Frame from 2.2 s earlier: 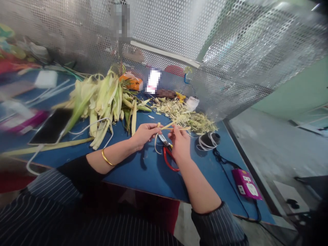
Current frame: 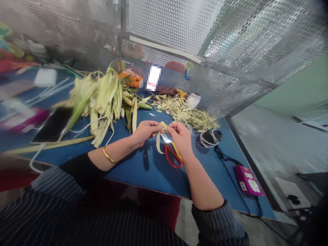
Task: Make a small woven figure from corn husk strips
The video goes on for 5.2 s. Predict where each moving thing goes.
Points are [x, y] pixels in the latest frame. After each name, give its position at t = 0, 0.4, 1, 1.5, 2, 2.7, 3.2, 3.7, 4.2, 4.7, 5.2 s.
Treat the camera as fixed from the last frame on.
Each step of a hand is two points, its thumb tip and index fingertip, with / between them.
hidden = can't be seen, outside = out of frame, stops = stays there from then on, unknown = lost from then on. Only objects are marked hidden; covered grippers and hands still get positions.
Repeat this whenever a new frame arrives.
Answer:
woven corn husk strips: [164, 127] [163, 128] [164, 135] [169, 144] [167, 141] [166, 134] [158, 120] [161, 122] [160, 122] [162, 125] [162, 125]
left hand: [165, 127]/[164, 128] [164, 128]/[163, 129] [164, 139]/[166, 140] [169, 151]/[164, 156] [171, 146]/[168, 150] [170, 137]/[167, 141] [160, 120]/[162, 120] [163, 125]/[165, 126] [162, 123]/[162, 122] [164, 126]/[164, 127] [162, 120]/[166, 127]
right hand: [169, 127]/[168, 129] [169, 130]/[168, 133] [165, 131]/[164, 134] [177, 122]/[176, 129] [172, 125]/[169, 129] [172, 123]/[171, 129] [158, 134]/[157, 135] [156, 135]/[155, 141] [152, 138]/[155, 145] [167, 127]/[167, 130] [188, 118]/[184, 121]

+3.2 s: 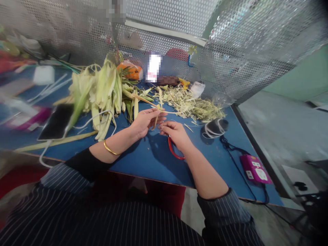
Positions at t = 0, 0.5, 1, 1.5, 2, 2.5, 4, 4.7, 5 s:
woven corn husk strips: [160, 111] [163, 114] [162, 114] [164, 117] [164, 117] [169, 127] [167, 120] [163, 116] [163, 116]
left hand: [162, 111]/[164, 112] [166, 117]/[167, 118] [164, 115]/[165, 114] [166, 118]/[167, 119] [164, 111]/[168, 118] [171, 128]/[170, 131] [168, 118]/[171, 122] [166, 118]/[168, 114] [165, 118]/[167, 114]
right hand: [161, 126]/[160, 128] [158, 128]/[158, 133] [155, 130]/[158, 137] [169, 119]/[170, 121] [192, 108]/[188, 111] [171, 118]/[172, 124] [183, 114]/[181, 115] [162, 127]/[163, 132] [162, 127]/[163, 132]

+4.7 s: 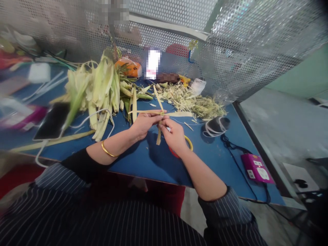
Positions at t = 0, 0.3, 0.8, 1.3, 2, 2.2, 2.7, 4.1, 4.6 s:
woven corn husk strips: [162, 114] [161, 115] [162, 115] [163, 118] [167, 125] [168, 128] [169, 132] [168, 129] [167, 126]
left hand: [165, 117]/[167, 113] [164, 117]/[166, 113] [163, 115]/[166, 114] [166, 119]/[164, 120] [169, 128]/[169, 132] [170, 131]/[170, 135] [171, 136]/[168, 142] [170, 134]/[167, 141] [171, 123]/[171, 131]
right hand: [161, 126]/[162, 131] [160, 126]/[162, 131] [168, 115]/[168, 119] [169, 117]/[171, 119] [168, 117]/[168, 122] [176, 113]/[178, 122] [167, 118]/[171, 125] [165, 121]/[168, 127] [182, 110]/[181, 113]

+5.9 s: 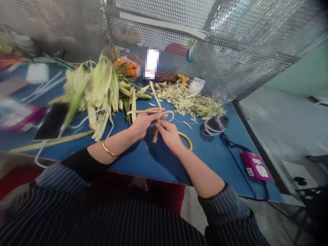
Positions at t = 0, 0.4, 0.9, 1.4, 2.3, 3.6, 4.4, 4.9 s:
woven corn husk strips: [160, 113] [159, 114] [160, 119] [166, 124] [172, 126] [162, 122] [154, 111] [162, 117]
left hand: [163, 115]/[164, 111] [162, 115]/[164, 112] [163, 115]/[162, 119] [168, 121]/[167, 125] [155, 103]/[163, 109] [164, 119]/[165, 126] [154, 106]/[160, 109] [161, 114]/[164, 120]
right hand: [155, 124]/[155, 131] [165, 120]/[166, 120] [159, 126]/[162, 132] [171, 114]/[170, 118] [178, 111]/[176, 118] [169, 120]/[168, 122] [157, 127]/[154, 123] [171, 115]/[170, 117]

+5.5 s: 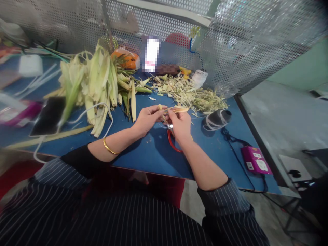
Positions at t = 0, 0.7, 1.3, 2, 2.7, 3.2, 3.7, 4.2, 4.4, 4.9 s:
woven corn husk strips: [164, 111] [163, 109] [163, 109] [163, 111] [165, 115] [164, 113] [165, 115] [166, 118] [166, 121] [170, 128]
left hand: [166, 112]/[169, 111] [165, 112]/[165, 113] [165, 111]/[164, 111] [165, 113]/[160, 111] [166, 116]/[161, 114] [164, 115]/[160, 112] [165, 115]/[160, 112] [167, 121]/[167, 121] [165, 123]/[166, 126] [169, 132]/[169, 135]
right hand: [169, 109]/[168, 112] [167, 113]/[165, 114] [167, 112]/[167, 117] [170, 111]/[166, 109] [174, 108]/[170, 108] [170, 116]/[170, 119] [170, 118]/[169, 120] [170, 116]/[168, 111] [170, 116]/[165, 118] [175, 108]/[175, 114]

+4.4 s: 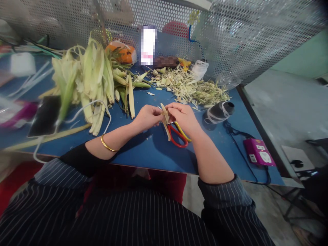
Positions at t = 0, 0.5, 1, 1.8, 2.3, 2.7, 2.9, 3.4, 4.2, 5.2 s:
woven corn husk strips: [165, 116] [169, 124] [168, 119] [163, 105] [157, 102] [159, 100] [155, 98] [158, 102] [160, 108] [164, 110]
left hand: [164, 119]/[165, 122] [169, 127]/[168, 131] [171, 125]/[169, 127] [166, 106]/[166, 111] [163, 99]/[164, 103] [164, 102]/[166, 101] [161, 98]/[163, 99] [161, 97]/[164, 101] [165, 111]/[163, 114] [168, 107]/[167, 115]
right hand: [169, 111]/[164, 114] [174, 102]/[175, 108] [175, 100]/[173, 106] [174, 99]/[170, 102] [154, 114]/[155, 113] [154, 114]/[156, 120] [150, 121]/[154, 128] [170, 103]/[171, 103] [168, 105]/[167, 102] [167, 105]/[169, 112]

